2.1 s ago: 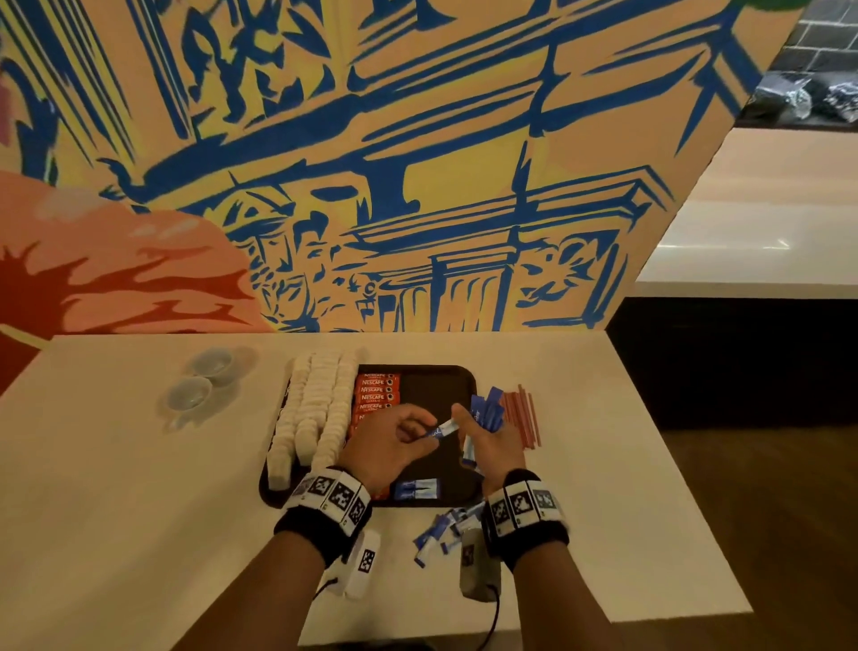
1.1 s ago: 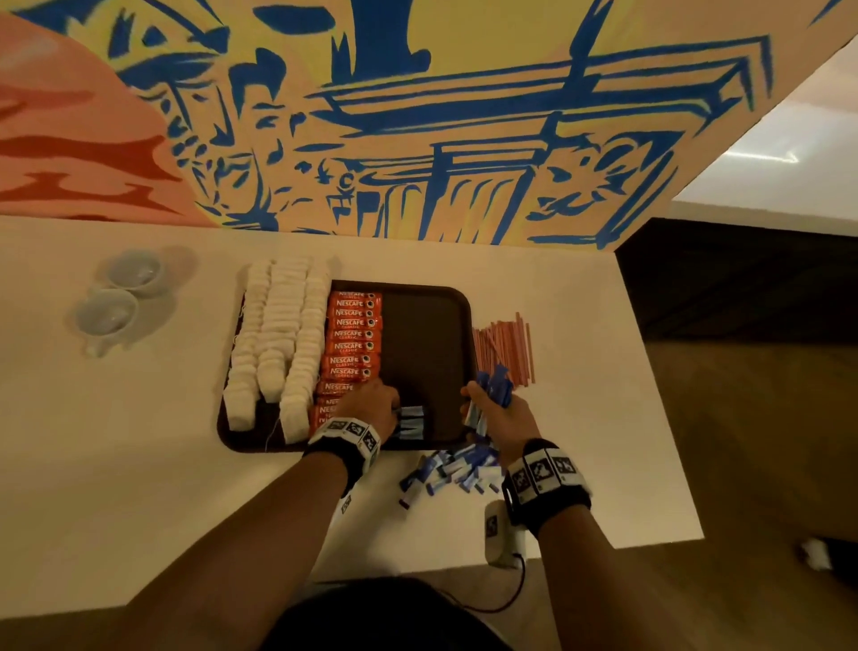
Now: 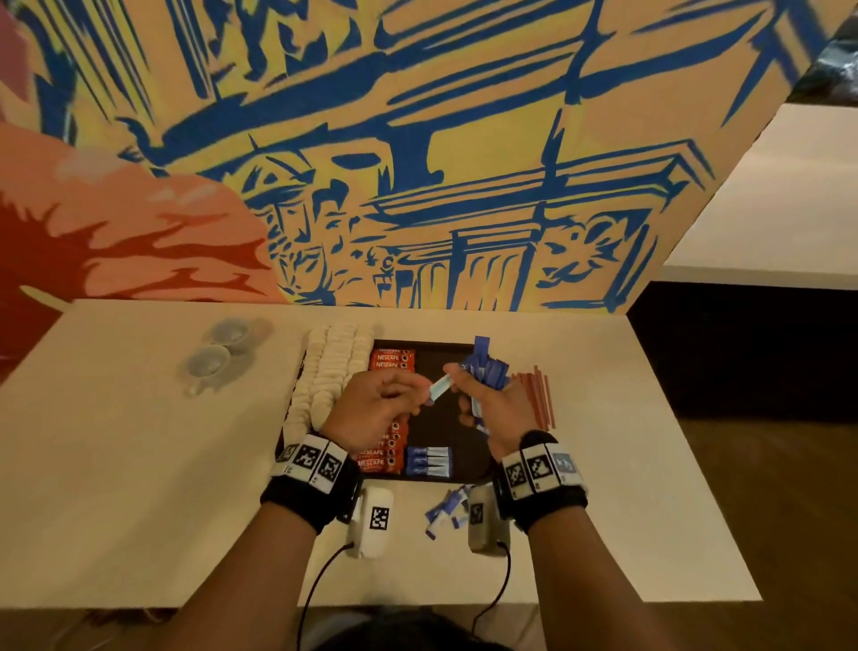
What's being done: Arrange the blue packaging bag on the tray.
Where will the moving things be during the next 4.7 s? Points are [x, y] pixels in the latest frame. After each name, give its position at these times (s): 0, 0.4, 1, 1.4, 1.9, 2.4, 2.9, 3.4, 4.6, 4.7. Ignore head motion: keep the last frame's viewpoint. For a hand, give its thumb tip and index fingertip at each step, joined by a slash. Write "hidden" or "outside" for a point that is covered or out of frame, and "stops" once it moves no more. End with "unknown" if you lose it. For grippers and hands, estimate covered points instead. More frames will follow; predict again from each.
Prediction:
bunch of blue sachets: [484, 372] [490, 373] [463, 365] [470, 361] [471, 342] [492, 339] [516, 362] [506, 370] [466, 406] [464, 411]
blue and white sachet: [441, 385] [442, 369] [420, 376] [421, 368] [428, 376] [448, 377] [466, 387] [457, 385] [426, 426] [426, 432]
blue and white sachet: hidden hidden hidden hidden hidden [453, 343] [464, 348] [454, 367] [435, 414] [434, 420]
left hand: [422, 393]/[428, 385] [415, 378]/[422, 373] [419, 354]/[421, 356] [430, 353]/[427, 325] [437, 359]/[432, 352] [450, 353]/[450, 358] [458, 362]/[459, 357] [444, 368]/[443, 360] [420, 411]/[418, 406] [421, 413]/[423, 404]
right hand: [453, 368]/[449, 377] [456, 368]/[450, 370] [433, 367]/[428, 379] [461, 330]/[441, 359] [451, 324]/[442, 338] [468, 322]/[447, 340] [479, 364]/[481, 368] [468, 378]/[480, 384] [443, 419]/[452, 423] [441, 426]/[449, 425]

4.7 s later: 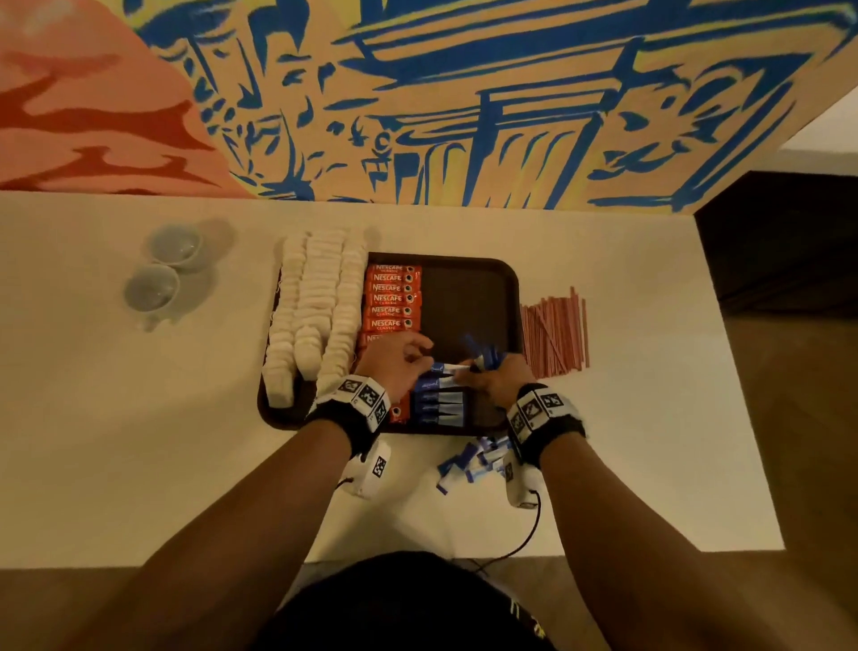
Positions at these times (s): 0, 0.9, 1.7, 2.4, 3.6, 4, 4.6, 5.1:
bunch of blue sachets: [484, 356] [478, 362] [474, 361] [504, 320] [537, 321] [542, 371] [542, 347] [543, 367]
blue and white sachet: hidden hidden hidden [473, 297] [411, 330] [441, 371] [454, 357] [456, 359]
left hand: [432, 360]/[433, 348] [426, 361]/[433, 363] [395, 351]/[405, 338] [440, 311]/[443, 306] [348, 315]/[357, 299] [424, 382]/[436, 355] [449, 356]/[446, 349] [444, 359]/[447, 350]
right hand: [456, 375]/[465, 372] [461, 377]/[477, 376] [457, 374]/[479, 374] [481, 308]/[461, 325] [478, 317]/[471, 313] [491, 346]/[483, 377] [525, 337]/[506, 356] [529, 351]/[509, 371]

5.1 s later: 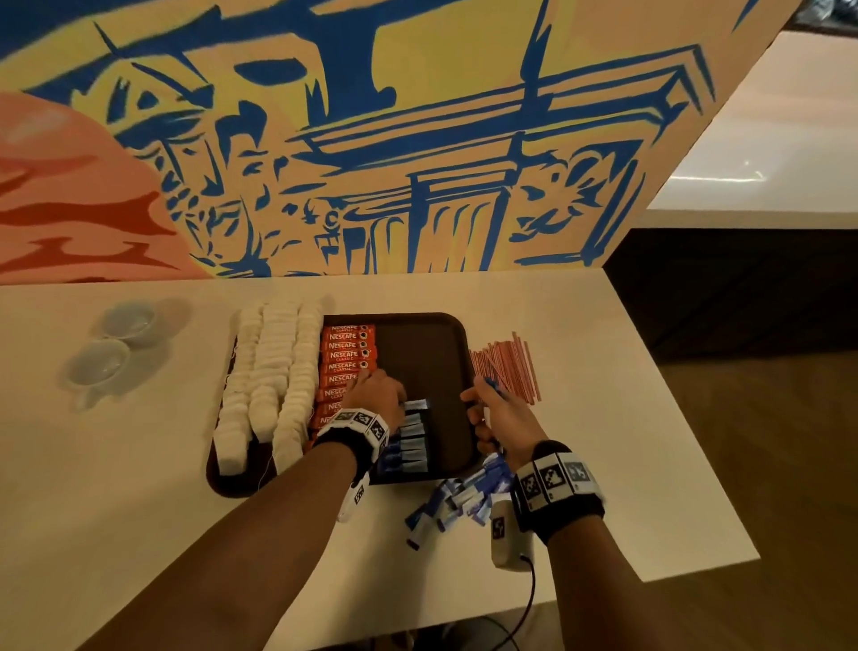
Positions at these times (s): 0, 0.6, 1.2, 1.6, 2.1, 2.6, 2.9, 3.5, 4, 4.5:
bunch of blue sachets: [493, 391] [492, 391] [480, 399] [528, 361] [505, 358] [489, 370] [488, 367] [462, 353] [479, 356] [581, 326]
blue and white sachet: hidden hidden hidden [428, 381] [422, 388] [401, 389] [414, 389] [408, 396] [402, 400] [402, 400]
blue and white sachet: hidden hidden hidden hidden hidden hidden hidden hidden [445, 365] [484, 343]
left hand: [402, 405]/[405, 396] [433, 380]/[434, 370] [450, 375]/[439, 366] [406, 395]/[416, 373] [407, 397]/[413, 379] [388, 387]/[389, 385] [400, 387]/[401, 383] [393, 393]/[398, 380] [433, 330]/[437, 327] [364, 294]/[376, 288]
right hand: [477, 377]/[463, 399] [485, 368]/[460, 377] [452, 386]/[451, 421] [463, 369]/[472, 391] [462, 355]/[468, 385] [476, 366]/[460, 369] [477, 356]/[463, 366] [458, 351]/[443, 361] [439, 362]/[436, 365] [524, 322]/[517, 327]

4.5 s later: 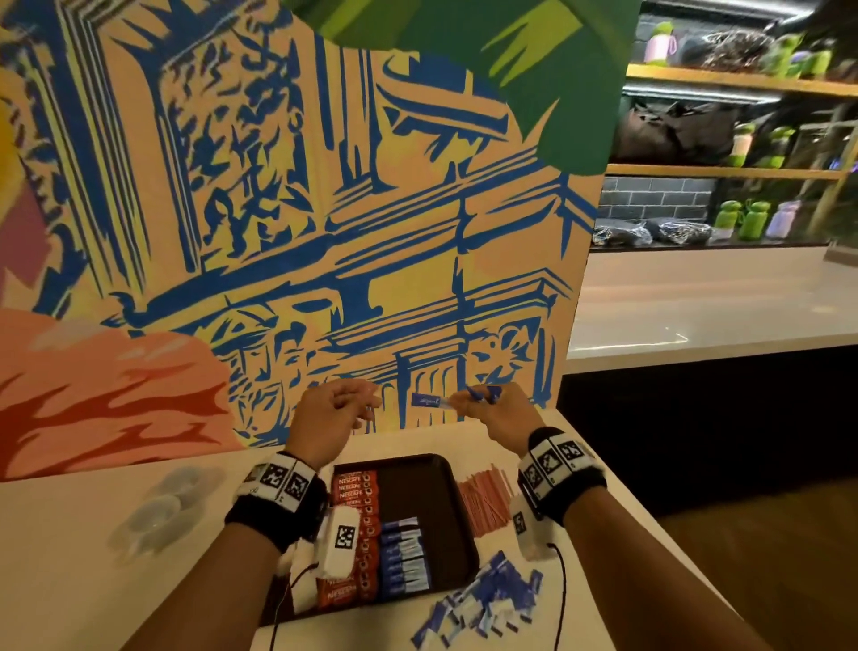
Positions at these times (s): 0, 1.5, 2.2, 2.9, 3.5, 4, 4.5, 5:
bunch of blue sachets: [487, 395] [442, 466] [445, 480] [454, 448] [454, 452] [456, 489] [458, 493] hidden
blue and white sachet: [432, 401] [405, 505] [401, 519] stops
blue and white sachet: hidden hidden hidden [422, 456] [416, 462] [406, 498] [407, 510] [401, 512]
left hand: [369, 388]/[375, 387] [392, 505]/[394, 504] [401, 491]/[405, 490] [403, 454]/[407, 451] [414, 460]/[418, 455] [398, 494]/[397, 496] [392, 506]/[402, 500] [409, 469]/[413, 476]
right hand: [456, 396]/[454, 402] [433, 473]/[429, 480] [439, 471]/[426, 482] [423, 453]/[426, 468] [429, 455]/[427, 465] [447, 494]/[431, 488] [452, 465]/[436, 489] [445, 485]/[439, 468]

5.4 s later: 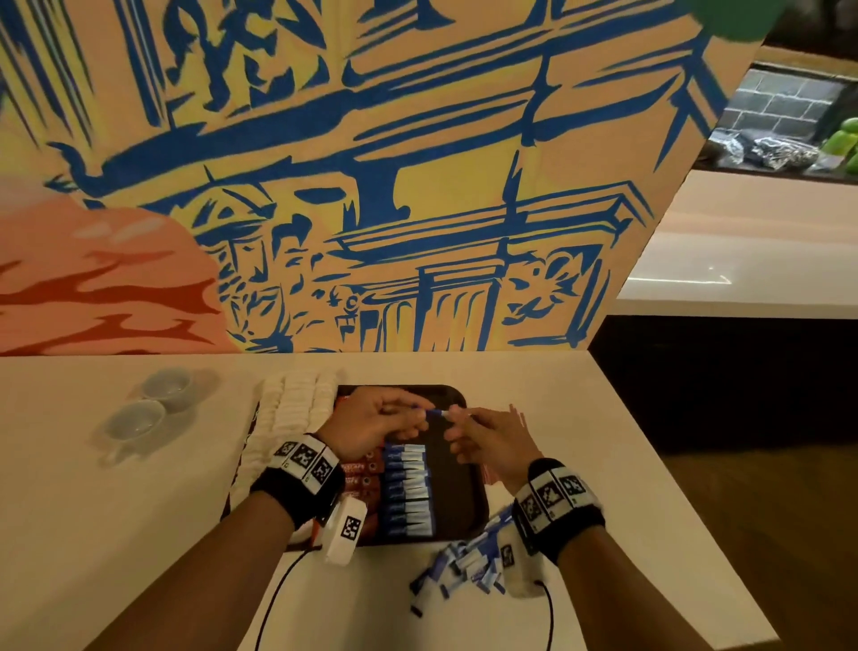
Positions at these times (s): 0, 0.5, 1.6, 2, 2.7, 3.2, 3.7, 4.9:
blue and white sachet: [436, 412] [447, 424] [408, 435] [415, 437] [405, 440] stops
pile of blue sachets: [464, 564] [464, 564] [464, 564] [468, 565] [457, 578] [460, 572] [457, 576] [448, 595]
left hand: [421, 414]/[429, 407] [416, 422]/[425, 407] [397, 433]/[399, 434] [400, 429]/[404, 437] [444, 573]/[419, 558] [416, 571]/[405, 560] [398, 565]/[395, 560] [430, 515]/[423, 520]
right hand: [450, 412]/[445, 415] [458, 430]/[452, 425] [516, 569]/[495, 498] [509, 563]/[490, 508] [493, 573]/[472, 532] [501, 574]/[487, 536] [505, 553]/[507, 531] [490, 487]/[486, 503]

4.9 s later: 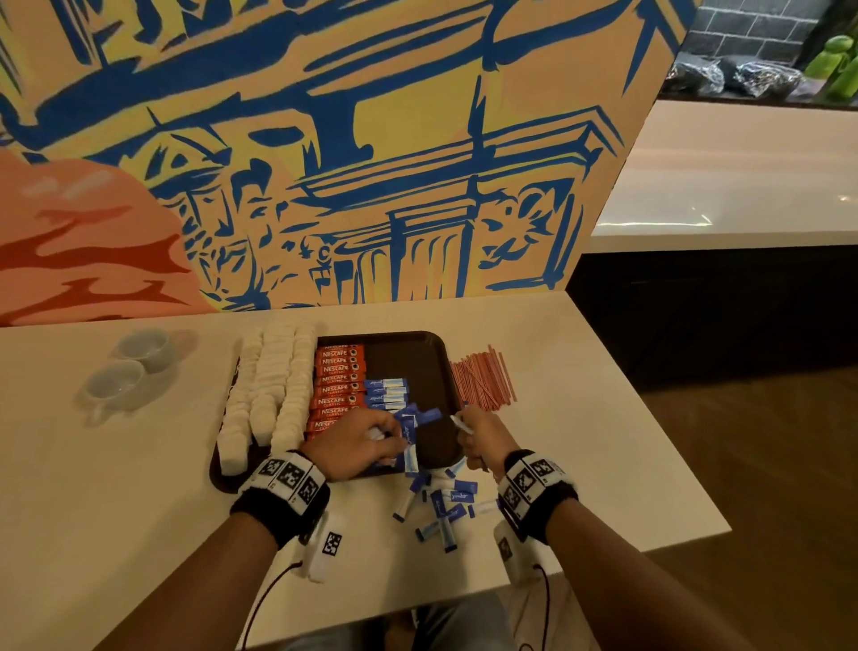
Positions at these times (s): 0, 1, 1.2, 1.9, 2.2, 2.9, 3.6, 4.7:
handful of blue sachets: [412, 428] [434, 382] [433, 380] [441, 350] [435, 346] [409, 366] [438, 371] [464, 379]
blue and white sachet: hidden hidden hidden [380, 352] [368, 351] [368, 389] [389, 387] [395, 375]
left hand: [407, 441]/[401, 446] [410, 409]/[427, 408] [411, 401]/[420, 396] [366, 364]/[366, 361] [345, 359]/[347, 348] [365, 374]/[372, 365] [389, 399]/[387, 378] [387, 373]/[386, 369]
right hand: [465, 415]/[461, 429] [413, 366]/[420, 396] [412, 357]/[420, 387] [405, 330]/[413, 366] [394, 342]/[391, 357] [368, 389]/[380, 395] [397, 378]/[420, 404] [443, 374]/[444, 380]

